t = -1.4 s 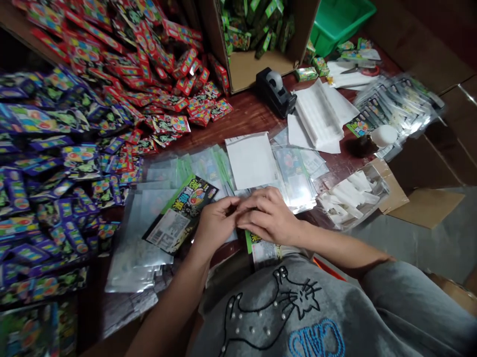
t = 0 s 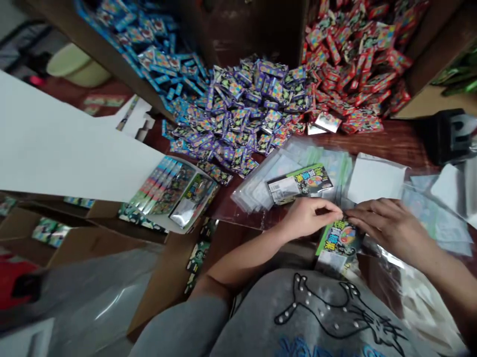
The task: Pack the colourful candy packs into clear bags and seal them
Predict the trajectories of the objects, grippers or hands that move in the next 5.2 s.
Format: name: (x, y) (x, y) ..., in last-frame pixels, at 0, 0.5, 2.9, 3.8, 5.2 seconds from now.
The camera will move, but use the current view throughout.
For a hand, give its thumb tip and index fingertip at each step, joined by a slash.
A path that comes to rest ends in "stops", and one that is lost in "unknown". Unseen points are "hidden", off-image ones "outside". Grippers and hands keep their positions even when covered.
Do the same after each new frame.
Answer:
clear bag with black and green print: (338, 245) (271, 211) hidden hidden hidden
clear bag with black and green print: (300, 184) (300, 184) (300, 184) (300, 160) (313, 202)
left hand: (343, 217)/(341, 216) (225, 193)/(220, 181) (253, 183)/(238, 152) (311, 179)/(352, 184) (343, 182)/(328, 169)
right hand: (351, 224)/(343, 215) (299, 177)/(294, 177) (315, 193)/(298, 157) (359, 192)/(347, 188) (320, 188)/(327, 183)

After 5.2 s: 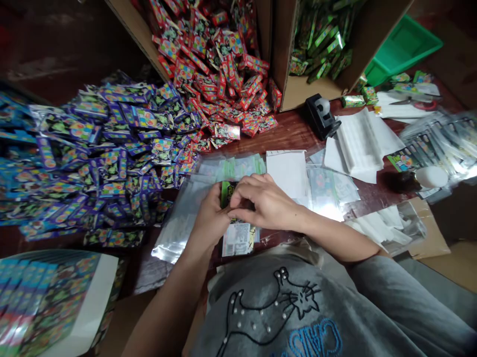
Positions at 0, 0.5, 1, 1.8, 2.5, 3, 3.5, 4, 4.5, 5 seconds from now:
clear bag with black and green print: (238, 223) (238, 224) (243, 215) (238, 215) (261, 221) (291, 214) (287, 209) (264, 201) (256, 202) (257, 205)
left hand: (249, 199)/(237, 187) (251, 221)/(240, 192) (250, 224)/(238, 191) (250, 220)/(249, 190) (280, 225)/(303, 204) (297, 219)/(314, 193) (295, 216)/(313, 190) (271, 207)/(273, 180) (265, 210)/(265, 182) (268, 217)/(270, 184)
right hand: (226, 218)/(233, 207) (255, 210)/(256, 199) (265, 205)/(259, 202) (301, 198)/(300, 191) (285, 226)/(288, 226) (311, 219)/(314, 219) (313, 216)/(312, 217) (333, 197)/(336, 198) (317, 210)/(308, 185) (309, 207)/(299, 184)

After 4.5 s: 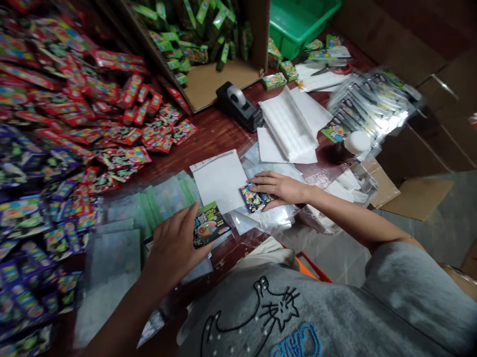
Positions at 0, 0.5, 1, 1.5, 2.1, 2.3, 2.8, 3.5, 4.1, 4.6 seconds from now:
clear bag with black and green print: (198, 228) (195, 235) (183, 236) (185, 242) (185, 240) (179, 249) (166, 261) (169, 257) (205, 276) (204, 277)
purple candy pack: (253, 198) (231, 207) (229, 224) (218, 211) (213, 224) (201, 237) hidden hidden hidden hidden
left hand: (209, 235)/(197, 205) (211, 244)/(197, 209) (201, 243)/(178, 209) (203, 247)/(184, 214) (203, 246)/(179, 215) (197, 254)/(173, 223) (183, 266)/(159, 238) (200, 255)/(142, 231) (197, 272)/(172, 247) unknown
right hand: (266, 214)/(250, 190) (245, 222)/(224, 201) (243, 237)/(225, 215) (235, 224)/(216, 203) (232, 236)/(212, 215) (215, 249)/(190, 234) (215, 237)/(182, 226) (190, 254)/(141, 233) (201, 249)/(195, 239) (201, 248)/(207, 237)

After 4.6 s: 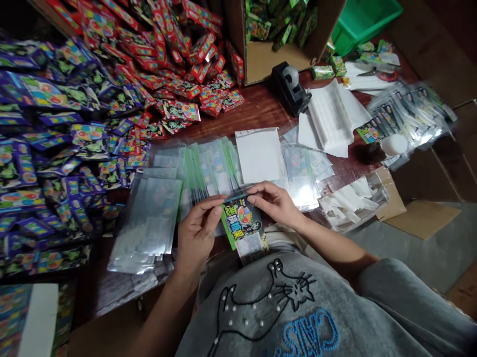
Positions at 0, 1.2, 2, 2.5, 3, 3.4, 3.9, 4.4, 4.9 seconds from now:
clear bag with black and green print: (244, 226) (246, 228) (248, 228) (241, 235) outside outside hidden hidden hidden
clear bag with black and green print: hidden hidden hidden hidden hidden hidden hidden (175, 221) (209, 207)
right hand: (247, 200)/(248, 195) (253, 202)/(256, 208) (244, 200)/(249, 198) (247, 210)/(237, 207) (138, 229)/(103, 204) (164, 229)/(146, 209) (199, 206)/(191, 186) (170, 204)/(175, 192) (216, 189)/(217, 177)

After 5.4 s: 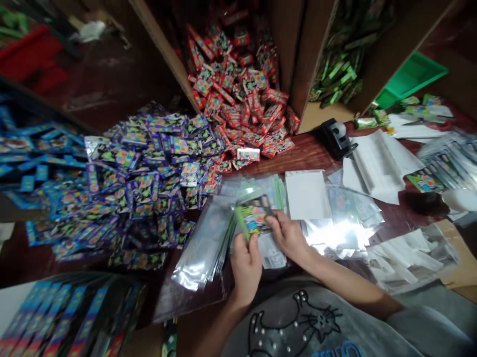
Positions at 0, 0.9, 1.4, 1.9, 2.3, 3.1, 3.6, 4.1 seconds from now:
bunch of blue candy packs: hidden hidden hidden (211, 161) (283, 174) (277, 166) stops
blue candy pack: hidden hidden hidden hidden hidden (332, 208) (315, 200) (311, 185)
red candy pack: hidden hidden hidden (285, 157) (328, 201) (347, 195) (322, 197) (320, 192)
right hand: (268, 220)/(269, 221) (275, 180)/(274, 172) (246, 164)/(238, 140) (289, 168)/(290, 160) (327, 219)/(328, 195) (346, 208)/(338, 182) (325, 209)/(316, 187) (329, 119)/(327, 110)

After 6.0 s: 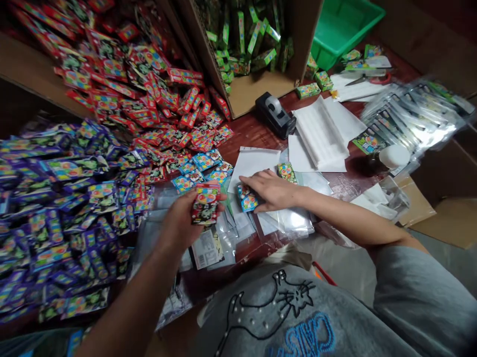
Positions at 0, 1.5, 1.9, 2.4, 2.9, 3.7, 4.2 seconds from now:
blue candy pack: (247, 196) (247, 196) (247, 196) (247, 196) (246, 196) (230, 225) (228, 230)
red candy pack: hidden (266, 182) (278, 184) (273, 186) stops
red candy pack: (206, 203) (233, 155) stops
purple candy pack: hidden (205, 174) (263, 191) (261, 194) (263, 195) (250, 218) (240, 225)
left hand: (196, 188)/(214, 188) (196, 188)/(191, 160) (247, 190)/(258, 179) (249, 212)/(240, 172) (194, 240)/(221, 226) (215, 252)/(201, 226) (217, 254)/(200, 227)
right hand: (253, 210)/(238, 179) (270, 200)/(259, 164) (280, 201)/(265, 167) (260, 214)/(245, 177) (251, 217)/(246, 166) (253, 238)/(233, 206) (247, 240)/(225, 216)

